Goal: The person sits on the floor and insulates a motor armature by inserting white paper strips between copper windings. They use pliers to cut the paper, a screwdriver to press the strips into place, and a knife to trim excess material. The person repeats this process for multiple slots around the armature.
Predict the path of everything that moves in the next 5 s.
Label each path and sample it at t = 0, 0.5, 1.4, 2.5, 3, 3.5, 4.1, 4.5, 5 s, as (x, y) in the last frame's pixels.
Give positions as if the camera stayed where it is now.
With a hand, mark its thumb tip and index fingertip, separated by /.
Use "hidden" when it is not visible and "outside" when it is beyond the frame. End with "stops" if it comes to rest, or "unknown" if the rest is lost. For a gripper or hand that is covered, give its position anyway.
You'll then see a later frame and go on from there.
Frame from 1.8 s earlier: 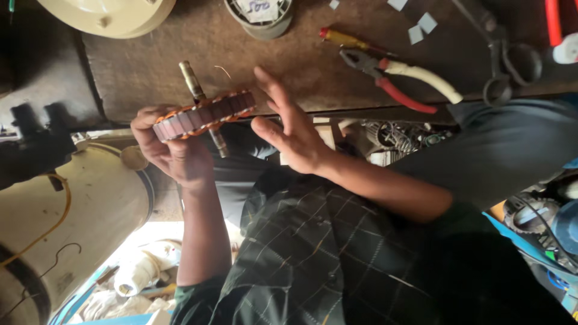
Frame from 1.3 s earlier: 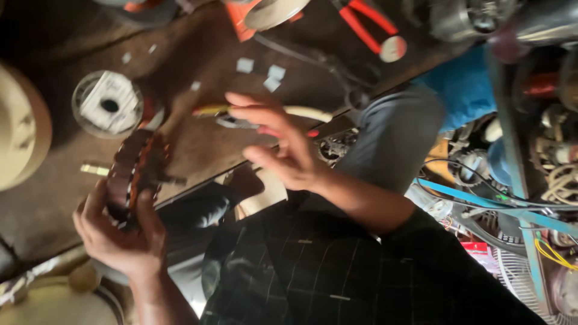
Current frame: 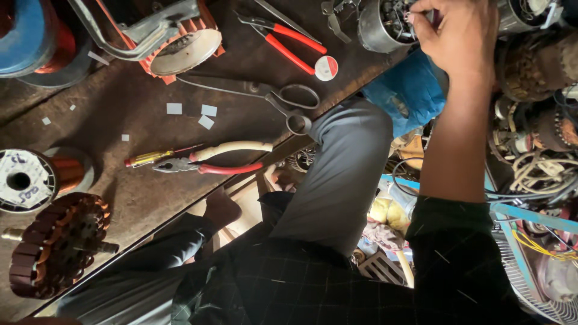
steel jar of insulation scraps: hidden hidden outside outside outside outside (286, 88) (354, 61) (273, 104)
pliers with red and white handles: (210, 160) (210, 160) (210, 160) (210, 160) (210, 160) (210, 160) (210, 160) (242, 128) (187, 116)
yellow-handled screwdriver: (158, 156) (158, 156) (158, 156) (158, 156) (158, 156) (158, 156) (158, 156) (167, 116) (184, 90)
left hand: (15, 312)/(9, 276) outside outside unknown
right hand: (421, 23)/(421, 15) (424, 31)/(424, 23) outside unknown

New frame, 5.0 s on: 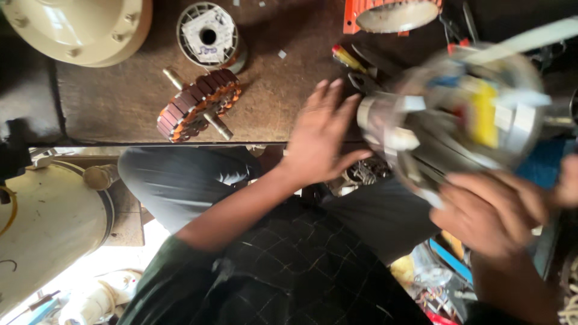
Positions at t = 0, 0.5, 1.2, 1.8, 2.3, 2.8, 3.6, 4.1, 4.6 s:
copper-wound motor armature: (199, 105) (199, 105) (199, 105) (199, 105) (199, 105) (199, 105) (214, 86) (193, 120) (204, 129)
steel jar of insulation scraps: (456, 122) (314, 52) (315, 56) stops
pliers with red and white handles: (361, 86) (388, 101) stops
long white paper strip: (528, 41) (528, 41) outside (300, 166) (302, 208) (294, 197) (279, 148) (204, 109) (187, 130)
left hand: (363, 155)/(350, 98) (302, 172)/(285, 121) (271, 181)/(246, 144) (270, 192)/(261, 174) (268, 207)/(263, 207) (263, 225)/(256, 201) (211, 125)/(170, 72) (165, 152)/(112, 125) (172, 150)/(142, 132)
right hand: (445, 194)/(454, 195) (309, 104)/(318, 105) outside (303, 161)/(309, 151) (298, 229)/(303, 218) (309, 211)/(319, 204) (254, 156)/(254, 134) (184, 127)/(179, 94) (148, 145)/(128, 121)

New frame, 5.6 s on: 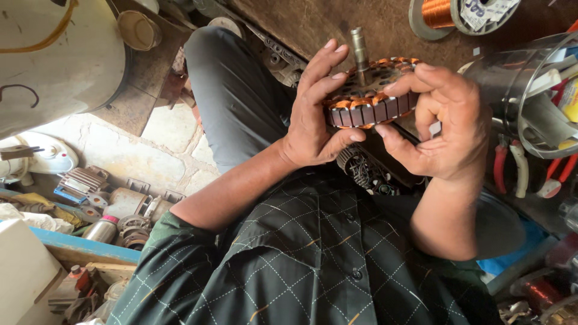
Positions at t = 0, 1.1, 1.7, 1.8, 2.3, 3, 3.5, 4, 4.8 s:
copper-wound motor armature: (375, 96) (409, 81) (411, 90) (416, 88) (443, 91) (426, 116) (419, 114) (415, 107) (435, 96)
long white paper strip: (435, 128) (473, 121) (453, 106) (459, 98) (431, 173) (454, 151) (420, 124) (411, 125) (428, 131)
left hand: (366, 136)/(342, 72) (370, 110)/(365, 43) (385, 117)/(387, 79) (393, 117)/(400, 79) (424, 111)/(422, 78) (417, 147)/(423, 102) (406, 148)/(406, 89) (397, 138)/(399, 82) (412, 133)/(399, 110)
right hand: (382, 129)/(428, 67) (432, 99)/(464, 69) (450, 98)/(462, 64) (451, 88)/(456, 57) (457, 149)/(457, 130) (438, 136)/(443, 132) (423, 130)/(440, 122) (417, 129)/(443, 122) (433, 136)/(459, 124)

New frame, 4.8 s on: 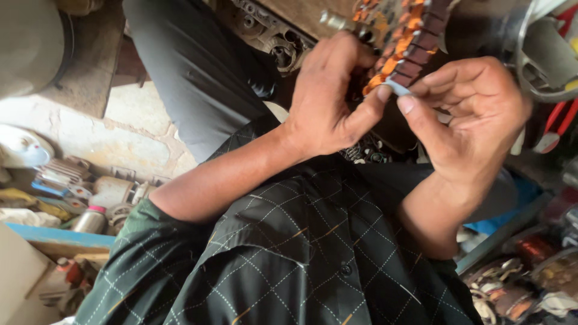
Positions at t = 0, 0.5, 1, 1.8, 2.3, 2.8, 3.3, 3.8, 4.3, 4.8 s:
copper-wound motor armature: (408, 43) (426, 44) (428, 45) (439, 61) (445, 63) (467, 65) (481, 60) (489, 54) (489, 58) outside
long white paper strip: (402, 90) (442, 100) (438, 106) (422, 96) (428, 98) (470, 114) (477, 120) (496, 133) (503, 126) (500, 130)
left hand: (382, 94)/(366, 65) (402, 91)/(391, 63) (404, 99)/(390, 64) (395, 103)/(466, 16) (399, 103)/(470, 22) (421, 108)/(500, 30) (438, 107)/(496, 35) (449, 107)/(506, 35) (452, 110)/(513, 25) (554, 120)/outside
right hand: (408, 96)/(440, 78) (431, 94)/(472, 81) (420, 93)/(474, 73) (428, 93)/(459, 80) (432, 99)/(461, 84) (447, 111)/(451, 108) (452, 116)/(458, 116) (460, 110)/(477, 121) (469, 112)/(485, 109) (497, 129)/(499, 125)

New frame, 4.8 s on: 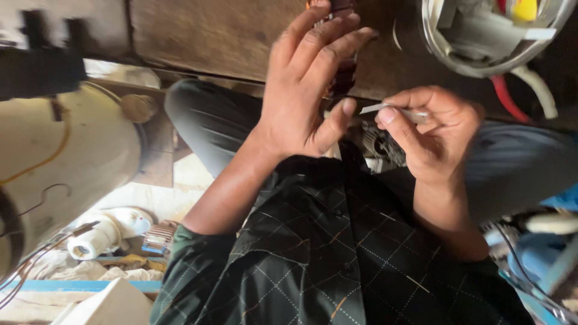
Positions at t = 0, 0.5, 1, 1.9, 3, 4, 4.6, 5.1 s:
copper-wound motor armature: (340, 52) (321, 17) (310, 10) (325, 22) (369, 45) (334, 30) (324, 37) (322, 35)
large dark metal scissors: hidden hidden hidden hidden (549, 75) (494, 128) (371, 91) (370, 84)
long white paper strip: (393, 110) (388, 55) (373, 58) (423, 109) (399, 87) (433, 30) (425, 36) (418, 36)
left hand: (357, 103)/(361, 26) (380, 103)/(374, 56) (364, 93)/(365, 73) (355, 113)/(362, 98) (347, 92)/(340, 97) (347, 62)/(342, 70) (348, 57)/(341, 65) (347, 54)/(338, 64)
right hand: (389, 111)/(392, 107) (391, 70)/(384, 66) (384, 45)/(372, 47) (533, 118)/(541, 114) (537, 127)/(553, 119) (422, 198)/(425, 192) (353, 161)/(363, 149) (349, 156)/(362, 148)

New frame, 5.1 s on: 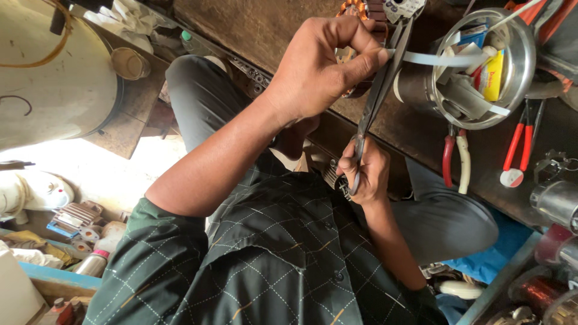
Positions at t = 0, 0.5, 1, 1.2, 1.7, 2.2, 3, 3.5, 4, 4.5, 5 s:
copper-wound motor armature: (365, 36) (368, 37) (373, 34) (376, 39) (381, 39) (376, 55) (365, 88) (371, 74) (377, 60) (377, 57) (376, 54)
large dark metal scissors: (375, 101) (372, 100) (537, 184) (492, 168) (514, 140) hidden hidden hidden hidden hidden hidden
small cut white paper piece: hidden (391, 53) (395, 75) (393, 74) (392, 92) (372, 128) (391, 124) (395, 84) (388, 80) (390, 74) (389, 69)
left hand: (380, 57)/(368, 65) (380, 57)/(370, 62) (384, 79)/(381, 73) (381, 79)/(385, 74) (376, 94)/(378, 89) (368, 108)/(365, 47) (345, 105)/(374, 74) unknown
right hand: (340, 157)/(348, 157) (342, 154)/(348, 160) (490, 207)/(492, 215) (465, 197)/(475, 213) (485, 183)/(503, 177) (380, 129)/(384, 117) (390, 127)/(396, 118) (399, 89)/(407, 86) (391, 83)/(397, 83) (393, 77)/(398, 78) (394, 72)/(395, 73)

